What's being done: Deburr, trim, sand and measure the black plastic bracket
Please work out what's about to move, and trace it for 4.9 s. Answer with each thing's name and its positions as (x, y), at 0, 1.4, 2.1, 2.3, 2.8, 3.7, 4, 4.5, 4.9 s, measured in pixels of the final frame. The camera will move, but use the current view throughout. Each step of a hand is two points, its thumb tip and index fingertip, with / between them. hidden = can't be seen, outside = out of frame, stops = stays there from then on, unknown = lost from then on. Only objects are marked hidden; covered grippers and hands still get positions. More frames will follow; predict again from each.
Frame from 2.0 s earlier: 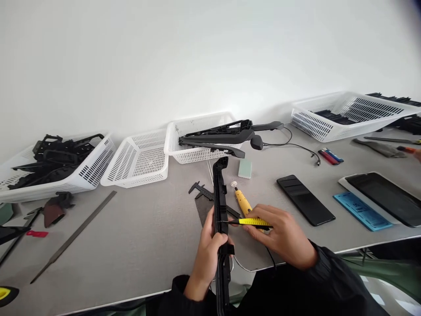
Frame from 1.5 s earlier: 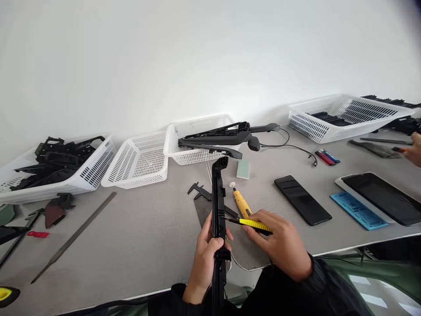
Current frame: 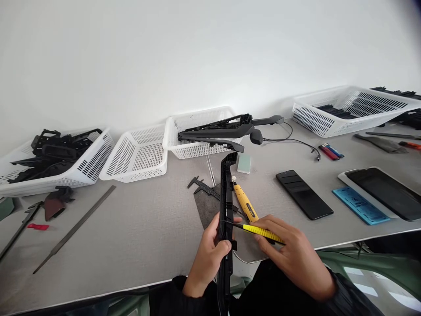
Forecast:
long black plastic bracket: (226, 223) (227, 221) (235, 220) (233, 218) (233, 221) (229, 221) stops
yellow and black utility knife: (259, 231) (262, 232) (271, 222) (267, 239) (270, 232) (266, 234) (268, 239) (271, 254) (272, 253)
left hand: (232, 243)/(240, 220) (235, 242)/(230, 208) (241, 251)/(232, 210) (240, 247)/(228, 208) (236, 247)/(231, 210) (231, 248)/(228, 206) (232, 243)/(226, 205) (232, 242)/(226, 206) (233, 252)/(228, 205)
right hand: (256, 232)/(247, 229) (259, 232)/(252, 231) (268, 222)/(263, 222) (262, 237)/(257, 236) (265, 234)/(260, 233) (261, 234)/(257, 232) (261, 241)/(258, 233) (266, 256)/(263, 256) (269, 256)/(266, 254)

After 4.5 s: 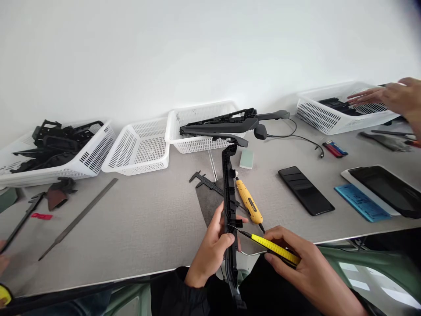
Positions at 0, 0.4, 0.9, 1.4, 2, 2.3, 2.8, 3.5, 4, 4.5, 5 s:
long black plastic bracket: (230, 214) (229, 214) (229, 214) (229, 212) (229, 212) (229, 211) (230, 211) (231, 206) (232, 206) (230, 203) (230, 201)
yellow and black utility knife: (271, 247) (273, 245) (274, 250) (270, 247) (271, 243) (270, 242) (271, 240) (269, 243) (271, 235) (271, 234) (268, 242)
left hand: (233, 235)/(228, 200) (234, 244)/(229, 199) (233, 243)/(229, 198) (232, 245)/(228, 197) (233, 243)/(228, 199) (233, 243)/(228, 198) (231, 242)/(230, 204) (231, 232)/(225, 200) (235, 234)/(227, 200) (237, 237)/(227, 199) (237, 238)/(226, 199)
right hand: (266, 248)/(263, 248) (269, 249)/(266, 247) (268, 251)/(264, 250) (266, 251)/(260, 250) (266, 247)/(261, 243) (265, 245)/(261, 241) (266, 242)/(261, 237) (263, 244)/(259, 239) (265, 239)/(261, 233) (264, 236)/(260, 229) (264, 245)/(259, 239)

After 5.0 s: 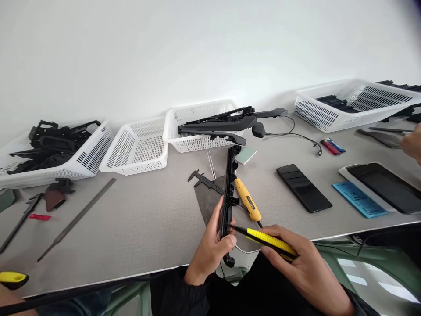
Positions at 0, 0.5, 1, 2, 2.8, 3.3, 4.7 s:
yellow and black utility knife: (266, 240) (264, 240) (265, 235) (263, 226) (264, 204) (261, 192) (261, 193)
left hand: (235, 236)/(224, 197) (234, 235)/(225, 197) (233, 234)/(225, 197) (234, 234)/(225, 197) (232, 239)/(228, 197) (232, 239)/(229, 197) (226, 251)/(231, 203)
right hand: (261, 242)/(256, 237) (258, 242)/(254, 236) (260, 238)/(255, 231) (259, 229)/(254, 222) (256, 206)/(254, 202) (256, 196)/(255, 192) (256, 197)/(255, 193)

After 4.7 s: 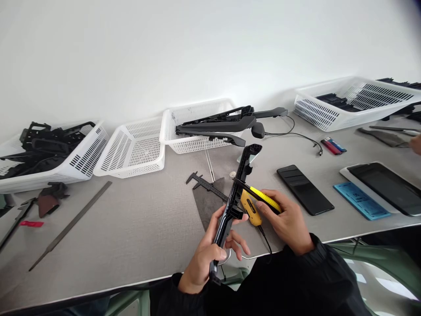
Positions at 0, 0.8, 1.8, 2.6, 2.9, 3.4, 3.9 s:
yellow and black utility knife: (262, 196) (261, 198) (261, 204) (260, 201) (260, 201) (261, 201) (261, 205)
left hand: (226, 259)/(231, 207) (226, 223)/(233, 208) (225, 223)/(228, 205) (224, 222)/(226, 204) (224, 221)/(226, 204) (224, 222)/(226, 205) (220, 219)/(224, 208)
right hand: (257, 200)/(255, 195) (256, 201)/(255, 196) (255, 207)/(256, 205) (256, 204)/(257, 203) (256, 204)/(257, 203) (257, 204)/(257, 202) (256, 208)/(256, 206)

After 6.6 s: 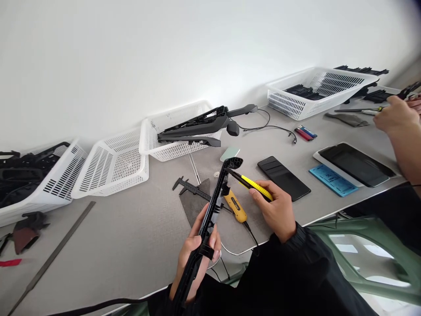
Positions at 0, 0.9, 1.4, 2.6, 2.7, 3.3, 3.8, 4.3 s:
long black plastic bracket: (207, 226) (203, 224) (202, 226) (208, 221) (209, 223) (190, 224) (198, 210) (203, 208)
yellow and black utility knife: (253, 185) (246, 267) (237, 265) (246, 190) (245, 189) (242, 191) (242, 191) hidden
green and white sanding sponge: (230, 153) (230, 153) (230, 153) (230, 153) (230, 153) (223, 159) (224, 155) (213, 169)
left hand: (200, 234)/(211, 204) (197, 215)/(204, 200) (197, 216)/(203, 200) (211, 234)/(209, 207) (217, 244)/(212, 208) (197, 232)/(197, 203) (194, 169)/(197, 168) (191, 159)/(208, 170)
right hand: (250, 187)/(251, 187) (245, 273)/(241, 265) (238, 266)/(234, 260) (248, 192)/(245, 188) (248, 193)/(245, 189) (222, 164)/(221, 153) (223, 146)/(232, 160) (207, 164)/(220, 174)

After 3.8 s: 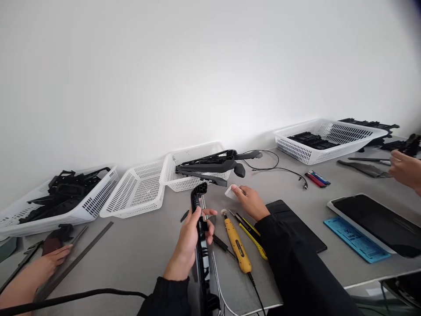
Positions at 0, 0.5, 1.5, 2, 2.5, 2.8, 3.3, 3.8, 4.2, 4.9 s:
long black plastic bracket: (202, 246) (207, 245) (215, 249) (215, 251) (214, 252) stops
green and white sanding sponge: (232, 193) (220, 207) (220, 209) (218, 216) (219, 213) (221, 211) (218, 215) (220, 213) (220, 213) (217, 216)
left hand: (203, 204)/(206, 202) (202, 194)/(216, 205) (210, 205)/(219, 217) (211, 204)/(217, 221) (208, 203)/(215, 211) stops
right hand: (232, 185)/(241, 199) (215, 200)/(227, 212) (216, 206)/(230, 214) (215, 217)/(228, 220) (215, 215)/(229, 219) (216, 214)/(230, 218) (216, 216)/(229, 219) (216, 215)/(231, 218) (215, 216)/(229, 219) (214, 215)/(227, 220)

